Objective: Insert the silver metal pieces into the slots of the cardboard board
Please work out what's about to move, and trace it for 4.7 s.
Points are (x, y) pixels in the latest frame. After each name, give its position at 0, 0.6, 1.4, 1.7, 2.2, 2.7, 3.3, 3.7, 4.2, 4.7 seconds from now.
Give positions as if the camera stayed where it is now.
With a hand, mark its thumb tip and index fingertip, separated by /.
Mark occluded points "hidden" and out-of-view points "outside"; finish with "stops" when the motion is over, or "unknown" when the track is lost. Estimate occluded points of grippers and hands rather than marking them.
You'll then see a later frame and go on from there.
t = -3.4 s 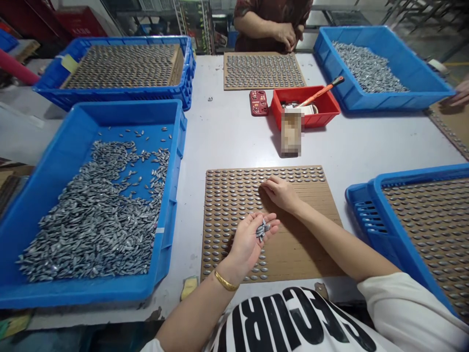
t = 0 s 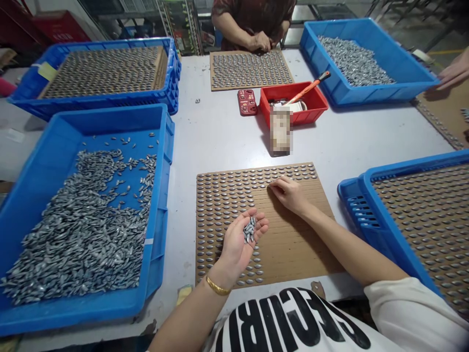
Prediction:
handful of silver metal pieces: (250, 230) (252, 236) (258, 234) (260, 235) (258, 234) (260, 239) (266, 236) stops
left hand: (252, 218)/(254, 212) (256, 216)/(259, 213) (261, 223)/(265, 214) (264, 223)/(262, 220) (261, 221)/(262, 215) (268, 219)/(268, 221) (275, 227)/(273, 218) (274, 224)/(272, 216) (272, 221)/(266, 222) (273, 219)/(270, 223)
right hand: (274, 187)/(270, 189) (273, 191)/(269, 189) (276, 211)/(268, 209) (284, 186)/(277, 188) (283, 186)/(276, 188) (277, 227)/(267, 225) (292, 184)/(287, 185) (289, 185)/(283, 186) (281, 217)/(274, 214) (275, 225)/(270, 224)

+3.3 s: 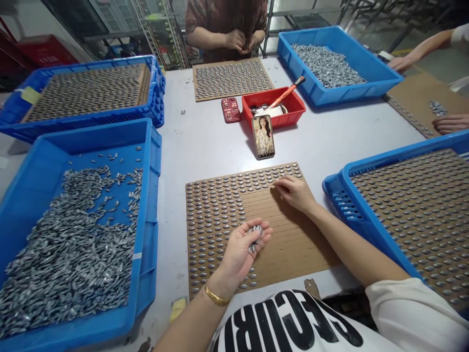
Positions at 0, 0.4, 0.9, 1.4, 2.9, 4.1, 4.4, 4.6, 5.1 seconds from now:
right hand: (278, 185)/(274, 187) (276, 186)/(271, 188) (267, 219)/(260, 217) (262, 227)/(258, 227) (282, 184)/(277, 185) (289, 182)/(286, 182) (288, 182)/(285, 183) (288, 182)/(285, 181) (267, 231)/(263, 234)

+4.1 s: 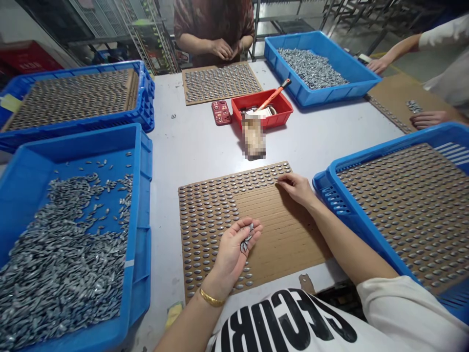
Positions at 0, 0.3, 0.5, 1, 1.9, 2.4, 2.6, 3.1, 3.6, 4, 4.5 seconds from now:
handful of silver metal pieces: (246, 242) (247, 240) (247, 241) (248, 243) (250, 247) (247, 236) (249, 242) (248, 242) (249, 245) (224, 246) (239, 299)
left hand: (252, 228)/(250, 221) (253, 226)/(252, 221) (253, 227)/(253, 221) (256, 225)/(255, 228) (258, 229)/(258, 225) (259, 227)/(252, 222) (257, 225)/(251, 222) (253, 230)/(251, 223) (254, 230)/(249, 223) (226, 221)/(232, 228) (244, 275)/(245, 266)
right hand: (281, 181)/(278, 181) (279, 181)/(276, 183) (279, 181)/(276, 181) (260, 230)/(256, 233) (286, 179)/(282, 180) (263, 229)/(258, 229) (273, 211)/(268, 212) (294, 178)/(290, 176) (292, 176)/(291, 177) (310, 204)/(306, 198) (359, 267)/(351, 260)

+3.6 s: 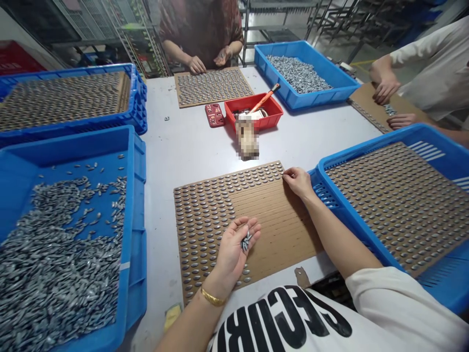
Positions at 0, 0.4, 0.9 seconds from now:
handful of silver metal pieces: (246, 242) (222, 242) (238, 293)
left hand: (250, 226)/(246, 221) (223, 218)/(229, 224) (243, 269)/(243, 261)
right hand: (285, 175)/(283, 176) (302, 200)/(298, 195) (348, 255)/(341, 250)

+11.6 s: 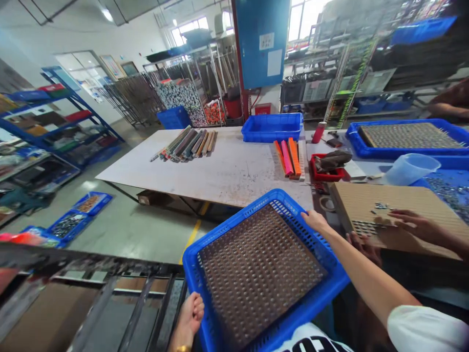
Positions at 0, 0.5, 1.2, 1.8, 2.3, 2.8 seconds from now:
blue perforated basket with filled cardboard boards: (260, 272) (250, 218) (235, 178) (239, 169) (239, 169) hidden
left hand: (200, 291)/(195, 302) (201, 213)/(204, 215) (208, 176)/(207, 176) (244, 188)/(246, 190) outside unknown
right hand: (300, 216)/(304, 217) (298, 200)/(302, 205) (277, 176)/(281, 177) (281, 193)/(284, 193) outside unknown

